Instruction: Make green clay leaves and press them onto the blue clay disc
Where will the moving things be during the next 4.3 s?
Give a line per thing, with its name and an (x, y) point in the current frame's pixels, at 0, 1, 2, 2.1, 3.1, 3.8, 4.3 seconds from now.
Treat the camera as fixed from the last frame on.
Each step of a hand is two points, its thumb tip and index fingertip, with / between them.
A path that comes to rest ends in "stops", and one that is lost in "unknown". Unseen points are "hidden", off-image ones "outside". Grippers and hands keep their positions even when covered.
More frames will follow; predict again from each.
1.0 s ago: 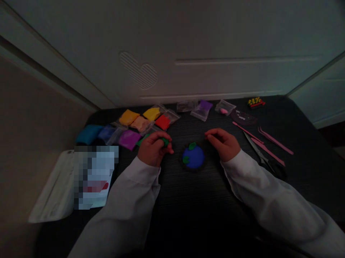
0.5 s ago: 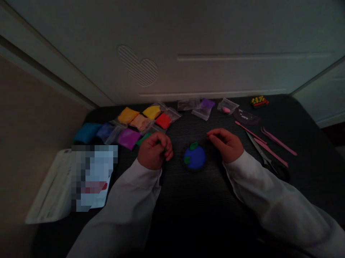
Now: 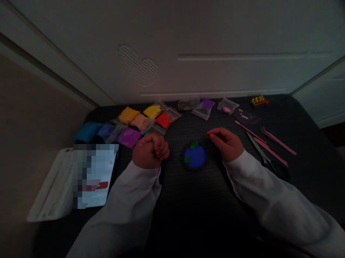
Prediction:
green clay lump: (154, 144) (163, 133) (162, 143) (161, 143) (164, 144) (149, 145) (156, 136)
left hand: (163, 150)/(155, 150) (167, 131)/(165, 129) (156, 125)/(166, 139) (156, 125)/(165, 141) (169, 135)/(166, 128) (146, 125)/(149, 152) (160, 129)/(165, 131)

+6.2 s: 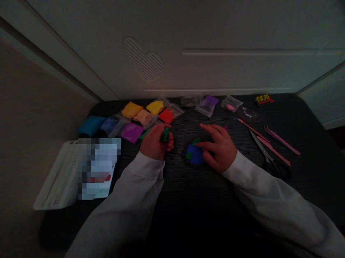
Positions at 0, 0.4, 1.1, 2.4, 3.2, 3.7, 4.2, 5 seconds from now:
left hand: (165, 126)/(170, 127) (170, 128)/(170, 122) (168, 133)/(164, 124) (179, 140)/(180, 139) (193, 146)/(193, 146) (193, 146)/(193, 147) (193, 147)/(193, 147) (192, 145)/(192, 144)
right hand: (204, 152)/(196, 146) (215, 141)/(208, 137) (216, 138)/(210, 135) (205, 151)/(196, 145) stops

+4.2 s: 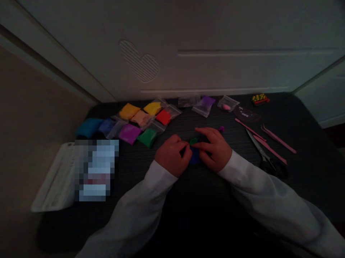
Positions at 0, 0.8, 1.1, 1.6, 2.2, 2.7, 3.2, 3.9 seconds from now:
small purple clay flower: (222, 128) (222, 128) (222, 128) (222, 128) (222, 129) (221, 129) (222, 129) (233, 143)
left hand: (190, 147)/(190, 147) (188, 145)/(190, 144) (184, 142)/(185, 140) (175, 137)/(178, 136) stops
right hand: (201, 152)/(192, 146) (201, 152)/(192, 146) (201, 152)/(192, 146) (221, 130)/(221, 124) (226, 128)/(227, 127) (226, 128)/(226, 127) (227, 128)/(227, 128) (226, 138)/(222, 146)

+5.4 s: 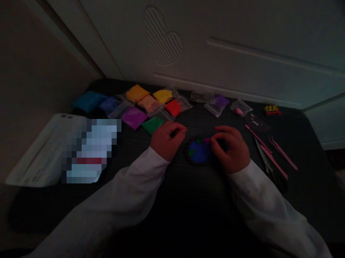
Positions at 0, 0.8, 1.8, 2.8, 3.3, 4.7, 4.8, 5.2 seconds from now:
green clay lump: hidden hidden hidden (166, 126) hidden (194, 160) (198, 157) (207, 152)
small purple clay flower: (207, 140) (207, 142) (229, 130) stops
left hand: (184, 131)/(187, 132) (185, 131)/(187, 132) (182, 126)/(184, 135) (176, 118)/(172, 133) (186, 129)/(183, 118) (199, 139)/(195, 123) unknown
right hand: (213, 142)/(212, 140) (212, 143)/(211, 142) (234, 131)/(235, 130) (231, 137)/(229, 129) (225, 147)/(223, 138) (198, 168)/(199, 158) (202, 165)/(203, 157) (208, 160)/(211, 151)

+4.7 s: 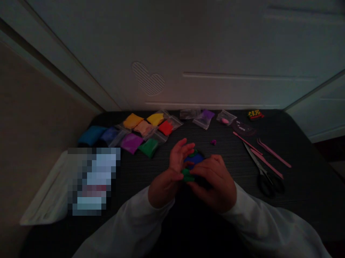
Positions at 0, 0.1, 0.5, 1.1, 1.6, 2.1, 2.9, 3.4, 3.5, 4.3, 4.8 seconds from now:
green clay lump: (187, 175) (189, 171) (197, 166) (193, 167) (191, 160) (173, 147) (169, 145) (168, 146) (168, 146) (168, 147) (193, 162)
right hand: (191, 182)/(190, 173) (194, 179)/(193, 171) (200, 173)/(199, 165) (201, 178)/(200, 175) (197, 173)/(196, 156) (211, 161)/(205, 149) (217, 155)/(213, 155) (217, 153)/(211, 146) (218, 151)/(212, 143) (213, 161)/(216, 155) (202, 171)/(199, 159)

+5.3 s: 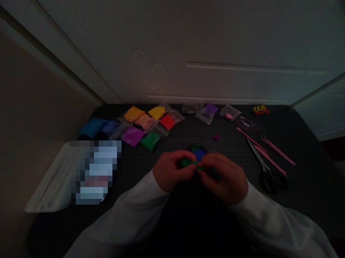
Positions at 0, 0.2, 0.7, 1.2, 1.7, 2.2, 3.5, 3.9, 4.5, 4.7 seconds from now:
green clay lump: (190, 163) (188, 162) (195, 161) (189, 163) (166, 152) (154, 158) (212, 164) (220, 161) (223, 162) (225, 164)
bag of green clay: (152, 140) (152, 140) (152, 140) (152, 140) (152, 140) (152, 140) (159, 135) (175, 133) (194, 147) (198, 146)
left hand: (197, 168)/(198, 165) (191, 160)/(191, 158) (198, 167)/(202, 156) (196, 166)/(198, 163) (171, 147)/(171, 144) (158, 137)/(153, 152) (162, 141)/(159, 131) (170, 146)/(174, 135) (191, 168)/(202, 165) (194, 169)/(204, 162)
right hand: (202, 172)/(197, 166) (201, 182)/(201, 177) (206, 165)/(206, 158) (203, 169)/(203, 162) (216, 154)/(216, 148) (216, 152)/(216, 149) (204, 169)/(206, 161) (212, 162)/(209, 159) (206, 161)/(204, 162) (208, 164)/(207, 164)

